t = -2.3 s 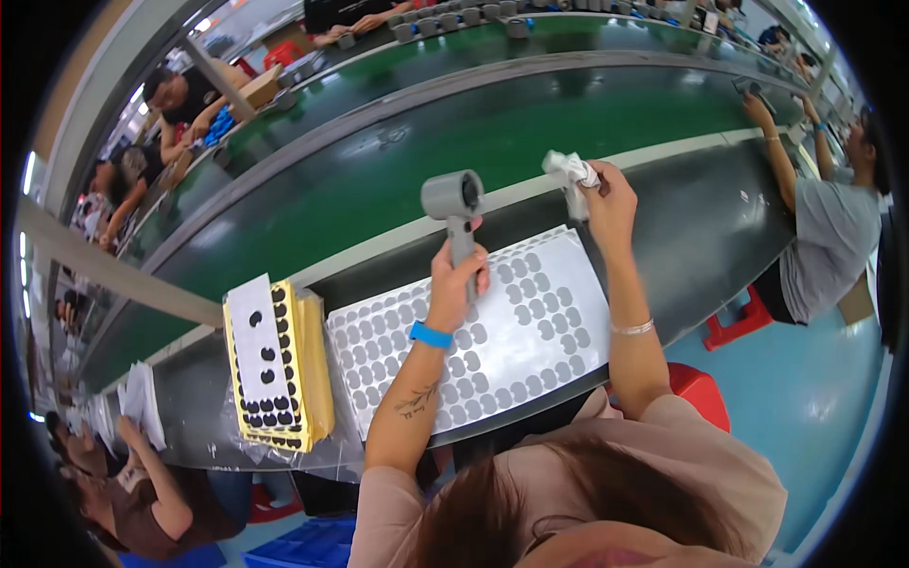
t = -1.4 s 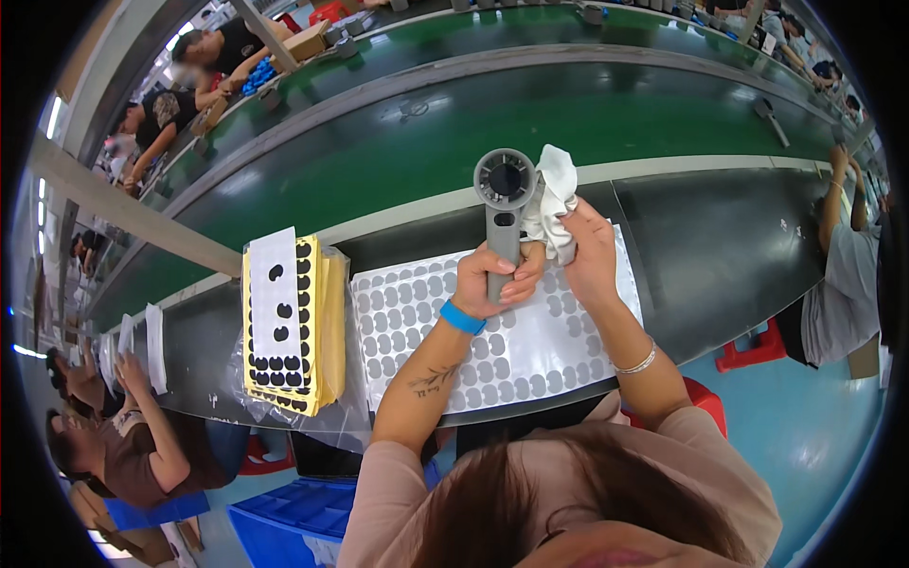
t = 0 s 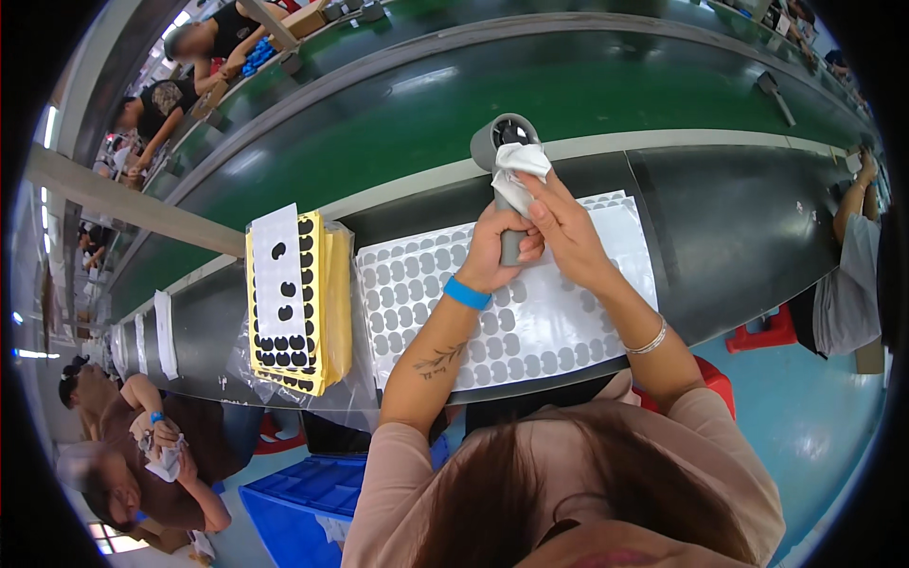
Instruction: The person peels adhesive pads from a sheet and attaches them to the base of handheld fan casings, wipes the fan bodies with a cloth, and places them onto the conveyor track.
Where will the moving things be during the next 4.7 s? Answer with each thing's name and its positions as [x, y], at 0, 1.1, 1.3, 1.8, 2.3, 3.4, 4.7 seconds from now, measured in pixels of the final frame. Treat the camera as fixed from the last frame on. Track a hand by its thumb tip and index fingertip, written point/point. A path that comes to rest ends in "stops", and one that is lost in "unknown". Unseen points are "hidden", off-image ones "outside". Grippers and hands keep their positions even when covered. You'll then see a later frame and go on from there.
gray handheld fan: [508, 182] [372, 114] [362, 107] [339, 135] stops
white wiping cloth: [518, 175] [548, 180] [555, 158] [548, 180] [519, 206] [442, 467] [577, 347]
gray handheld fan: [774, 95] [774, 95] [774, 95] [774, 95] [756, 92] [685, 112] [641, 267]
left hand: [525, 219]/[533, 209] [382, 125]/[358, 124] [408, 119]/[389, 106] [552, 206]/[556, 200] [521, 208]/[448, 180] unknown
right hand: [536, 200]/[524, 170] [549, 193]/[543, 186] [553, 181]/[552, 163] [564, 184]/[570, 167] [748, 115]/[759, 109] [650, 145]/[660, 131] [556, 257]/[555, 220]

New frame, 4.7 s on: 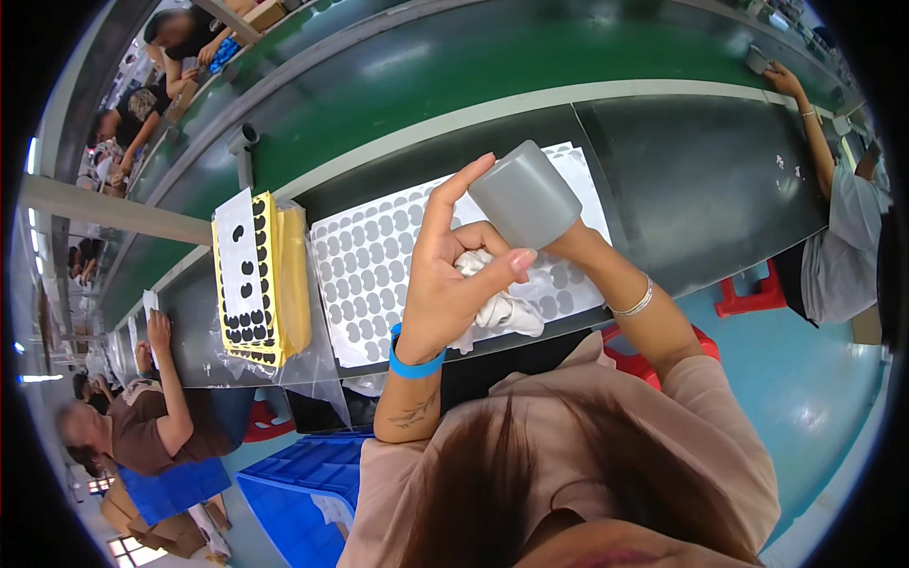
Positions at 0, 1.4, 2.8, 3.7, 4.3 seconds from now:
white wiping cloth: [497, 300] [443, 249] [422, 182] [416, 133] [646, 104]
gray handheld fan: [528, 199] [420, 176] [500, 186] [697, 120] [669, 105]
left hand: [531, 257]/[481, 163] [394, 183]/[418, 176] [333, 195]/[395, 174] [405, 117]/[409, 112] [489, 129]/[508, 152]
right hand: [498, 213]/[491, 175] [473, 233]/[463, 188] [452, 263]/[434, 223] [504, 182]/[524, 143] [527, 151]/[530, 139]

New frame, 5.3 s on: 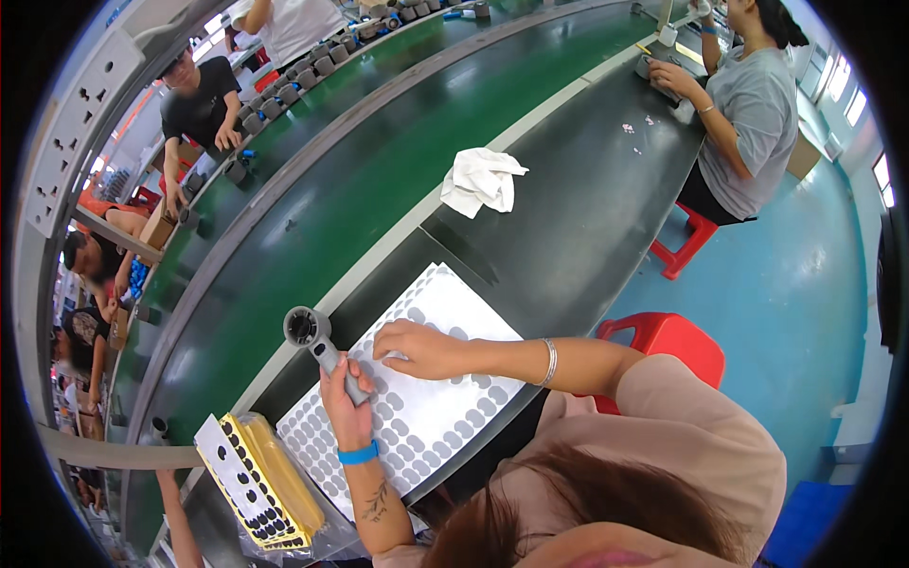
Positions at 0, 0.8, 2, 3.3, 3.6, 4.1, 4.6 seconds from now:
gray handheld fan: [322, 349] [333, 344] [341, 347] [344, 346] [352, 343] [339, 351] [329, 365]
left hand: [340, 360]/[342, 352] [355, 350]/[354, 341] [362, 352]/[361, 341] [364, 352]/[362, 341] [369, 347]/[365, 335] [361, 358]/[360, 347] [345, 377]/[346, 366]
right hand: [388, 363]/[379, 357] [429, 303]/[418, 292] [425, 312]/[415, 301] [427, 313]/[413, 306] [433, 306]/[419, 297] [457, 283]/[444, 265] [650, 106]/[660, 99]

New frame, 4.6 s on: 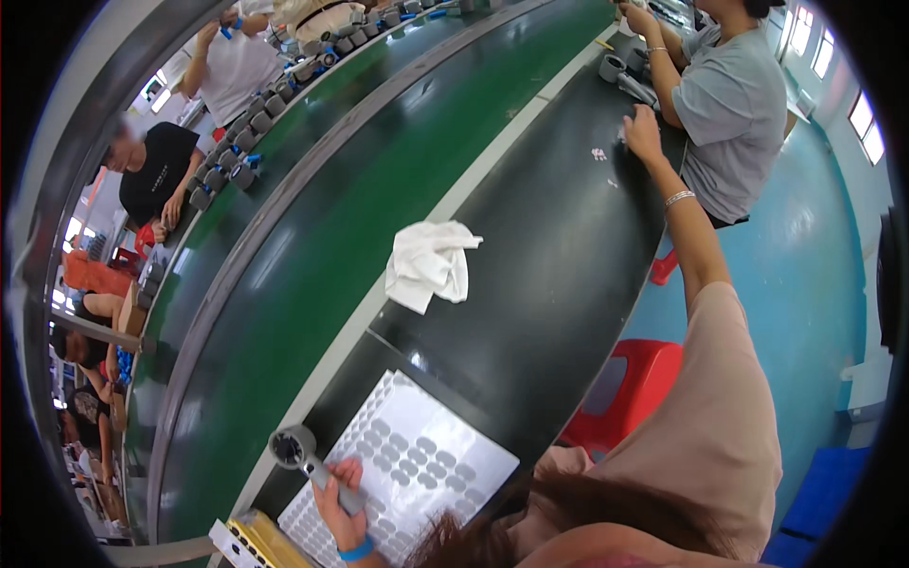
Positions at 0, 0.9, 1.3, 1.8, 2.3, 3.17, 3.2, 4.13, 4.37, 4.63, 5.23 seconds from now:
gray handheld fan: [313, 467] [297, 464] [293, 467] [293, 465] [308, 472] [326, 456] stops
gray handheld fan: [625, 132] [576, 76] [521, 144] [523, 141] [602, 101] [435, 157] [434, 156] [485, 145] stops
left hand: [330, 479]/[329, 465] [335, 499]/[341, 485] [330, 502]/[341, 494] [328, 502]/[337, 491] [336, 493]/[339, 480] [348, 465]/[345, 453] stops
right hand: [624, 116]/[634, 105] [586, 102]/[597, 87] [545, 179]/[544, 142] [545, 179]/[546, 144] [603, 127]/[613, 107] [444, 183]/[456, 152] [446, 183]/[458, 151] [487, 173]/[503, 145] [489, 173]/[505, 147] [493, 175]/[506, 147] [485, 177]/[501, 146]

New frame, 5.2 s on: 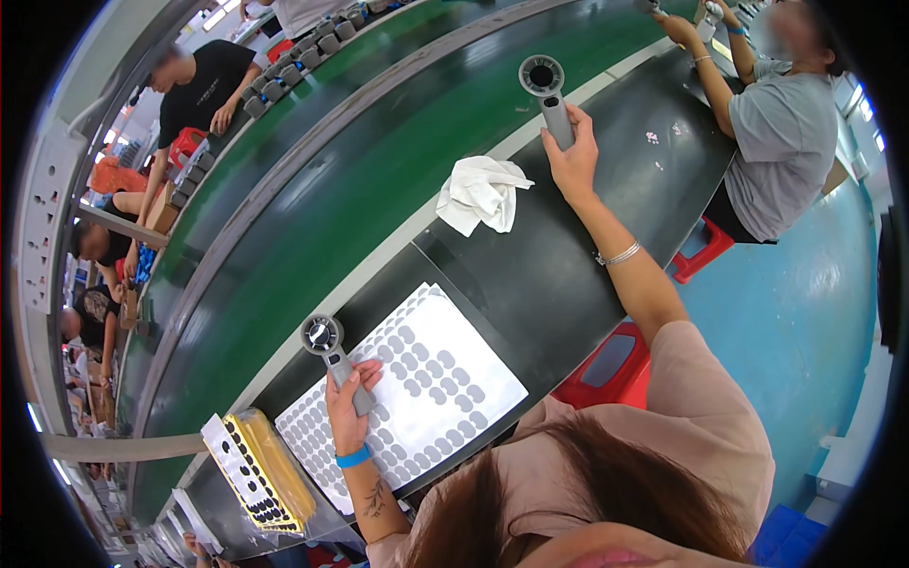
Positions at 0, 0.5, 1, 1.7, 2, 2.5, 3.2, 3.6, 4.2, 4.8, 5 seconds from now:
gray handheld fan: [334, 361] [334, 359] [340, 358] [342, 351] [349, 349] [346, 353] [334, 411] [350, 429] [342, 440] [330, 456] [330, 454]
gray handheld fan: [550, 101] [562, 87] [665, 101] [532, 295] stops
gray adhesive pad: hidden hidden hidden hidden hidden [418, 319] [394, 429] [402, 426] [345, 446] [366, 474] [367, 476]
left hand: [355, 372]/[353, 361] [355, 372]/[353, 362] [358, 371]/[358, 360] [360, 363]/[360, 351] [367, 361]/[365, 347] [361, 364]/[363, 350] [323, 415]/[335, 396] [347, 438]/[351, 419] [353, 460]/[361, 443] [340, 488]/[339, 460] [346, 486]/[339, 460]
right hand: [545, 130]/[565, 106] [547, 124]/[577, 94] [665, 116]/[677, 108] [435, 315]/[430, 303] [422, 331]/[407, 317] [424, 317]/[422, 311] [405, 426]/[398, 416] [406, 453]/[400, 419] [382, 460]/[363, 433] [379, 471]/[369, 462] [377, 469]/[370, 453]

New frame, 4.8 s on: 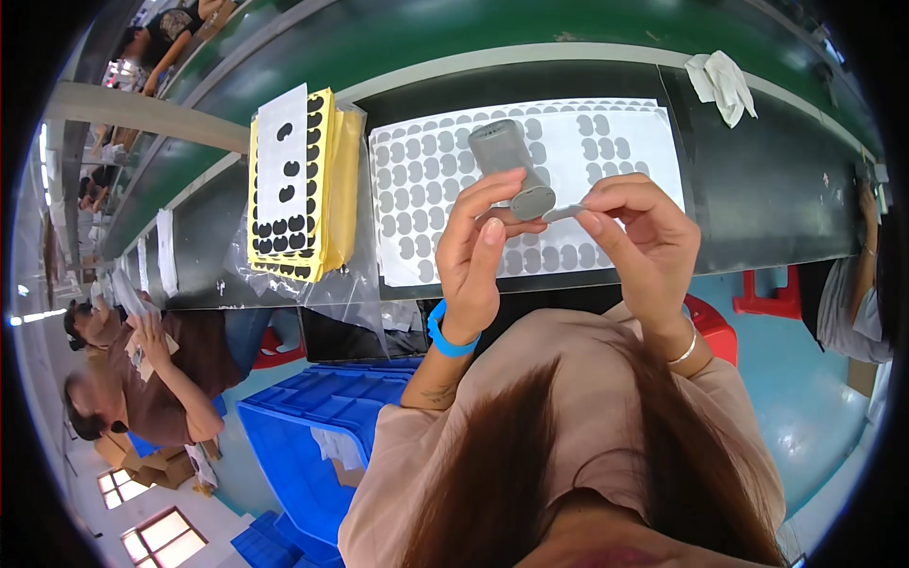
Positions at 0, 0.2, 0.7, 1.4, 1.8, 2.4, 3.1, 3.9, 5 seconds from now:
left hand: [490, 220]/[511, 183] [499, 222]/[511, 183] [520, 226]/[523, 187] [523, 226]/[534, 193] [522, 226]/[533, 197] [524, 224]/[535, 195] [528, 226]/[537, 194] [528, 223]/[531, 202] [538, 224]/[534, 207]
right hand: [583, 219]/[588, 197] [576, 217]/[594, 188] [570, 211]/[605, 174] [569, 213]/[609, 179] [570, 214]/[612, 183] [572, 216]/[615, 188] [571, 215]/[614, 193] [564, 217]/[604, 196] [571, 220]/[601, 199]

